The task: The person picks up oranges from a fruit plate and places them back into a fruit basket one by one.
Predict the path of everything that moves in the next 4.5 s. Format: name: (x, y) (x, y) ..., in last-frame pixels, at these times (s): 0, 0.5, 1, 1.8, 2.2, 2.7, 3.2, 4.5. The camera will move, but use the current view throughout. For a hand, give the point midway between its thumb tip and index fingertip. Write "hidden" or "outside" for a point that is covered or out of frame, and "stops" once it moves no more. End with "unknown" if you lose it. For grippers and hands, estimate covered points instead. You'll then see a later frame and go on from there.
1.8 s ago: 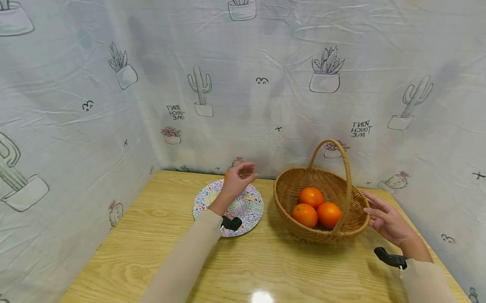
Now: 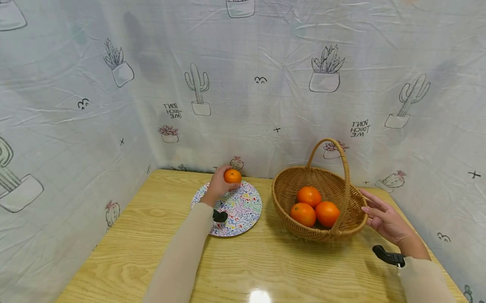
orange: (233, 178) (233, 185) (233, 186) (234, 186) (234, 186) (233, 186) (234, 186) (243, 188)

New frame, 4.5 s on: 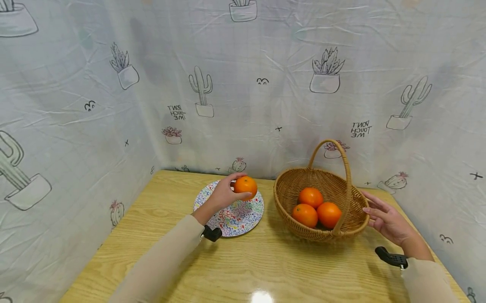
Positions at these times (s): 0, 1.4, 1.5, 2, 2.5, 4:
orange: (245, 188) (288, 179) (290, 179) (303, 177) (314, 178) (335, 197)
left hand: (247, 185) (290, 175) (293, 175) (306, 174) (317, 174) (325, 182)

